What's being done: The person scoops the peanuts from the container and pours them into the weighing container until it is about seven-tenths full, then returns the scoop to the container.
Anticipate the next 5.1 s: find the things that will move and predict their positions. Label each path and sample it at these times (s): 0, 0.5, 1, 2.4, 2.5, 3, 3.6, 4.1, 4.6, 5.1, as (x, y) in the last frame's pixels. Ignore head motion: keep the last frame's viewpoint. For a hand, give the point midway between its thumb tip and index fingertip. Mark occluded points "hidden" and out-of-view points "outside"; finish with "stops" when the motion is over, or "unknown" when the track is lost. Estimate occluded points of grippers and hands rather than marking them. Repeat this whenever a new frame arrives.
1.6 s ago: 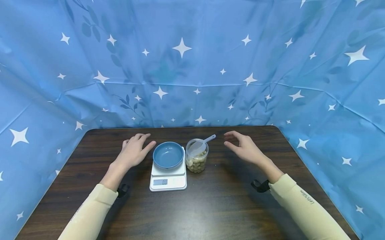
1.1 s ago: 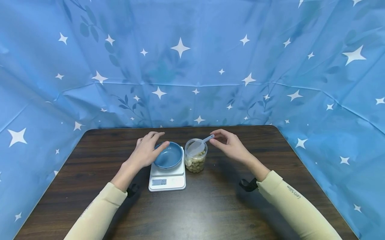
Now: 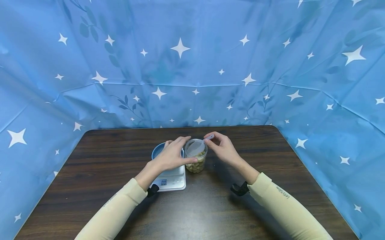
right hand: (207, 140) (205, 139) (208, 136) (202, 136) (200, 137) (198, 142) (196, 141) (197, 140) (205, 135) (209, 138)

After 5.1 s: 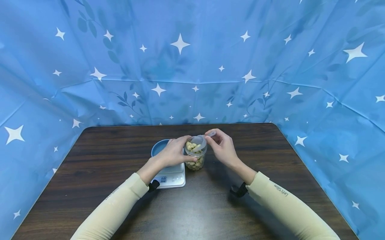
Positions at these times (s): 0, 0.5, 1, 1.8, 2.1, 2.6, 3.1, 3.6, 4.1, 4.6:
translucent plastic scoop: (200, 141) (201, 141) (204, 139) (205, 139) (204, 140) (205, 140) (208, 139) (208, 138) (203, 134) (193, 135)
scoopful of peanuts in shells: (191, 146) (192, 146) (193, 143) (194, 142) (194, 142) (196, 141) (197, 140) (198, 138) (192, 135) (183, 138)
left hand: (198, 148) (198, 148) (198, 149) (197, 146) (197, 145) (197, 145) (197, 145) (192, 144) (175, 146) (167, 151)
right hand: (209, 136) (210, 136) (216, 133) (219, 134) (217, 135) (218, 135) (223, 136) (224, 134) (219, 128) (208, 129)

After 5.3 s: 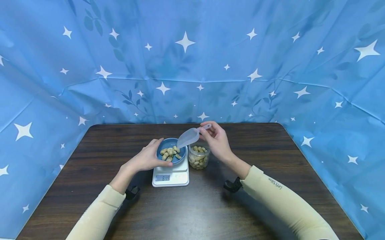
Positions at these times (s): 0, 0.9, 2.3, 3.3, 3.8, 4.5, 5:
translucent plastic scoop: (191, 136) (209, 133) (201, 142) (199, 146) (201, 142) (204, 139) (206, 139)
left hand: (170, 151) (172, 149) (201, 146) stops
right hand: (203, 128) (220, 123) (200, 138) (199, 143) (204, 135) (215, 132) (219, 132)

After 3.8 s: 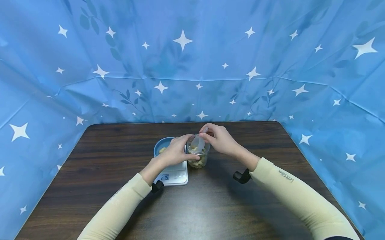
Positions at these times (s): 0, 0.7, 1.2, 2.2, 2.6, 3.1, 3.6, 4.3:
translucent plastic scoop: (199, 141) (202, 138) (205, 138) (210, 137) (213, 137) (213, 137) (208, 133) (198, 134)
left hand: (200, 146) (200, 146) (200, 146) (200, 146) (200, 146) (199, 145) (183, 144) (168, 150)
right hand: (202, 134) (213, 131) (217, 131) (226, 131) (228, 132) (228, 131) (223, 128) (212, 128)

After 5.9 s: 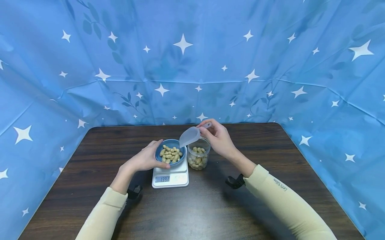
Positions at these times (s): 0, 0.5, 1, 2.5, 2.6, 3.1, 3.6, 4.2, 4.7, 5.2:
translucent plastic scoop: (192, 135) (202, 133) (209, 134) (201, 143) (201, 143) (200, 146) (199, 144) (199, 141) (202, 140) (205, 139)
left hand: (168, 153) (169, 152) (181, 147) (200, 148) stops
right hand: (202, 128) (213, 125) (217, 127) (201, 138) (201, 138) (198, 141) (200, 137) (203, 134) (208, 132) (216, 132)

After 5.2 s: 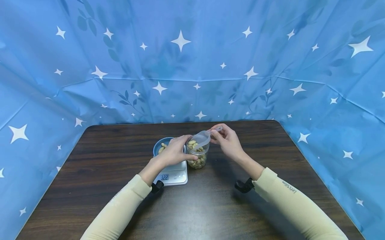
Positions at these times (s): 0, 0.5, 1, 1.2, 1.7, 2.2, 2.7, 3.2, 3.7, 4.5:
translucent plastic scoop: (203, 137) (204, 138) (205, 138) (206, 137) (209, 136) (212, 135) (211, 131) (204, 130) (197, 131) (192, 131)
left hand: (199, 147) (199, 147) (199, 147) (199, 147) (198, 146) (198, 147) (196, 146) (185, 145) (171, 147) (168, 150)
right hand: (214, 131) (216, 132) (218, 132) (220, 132) (224, 131) (228, 131) (226, 127) (219, 125) (212, 125) (204, 125)

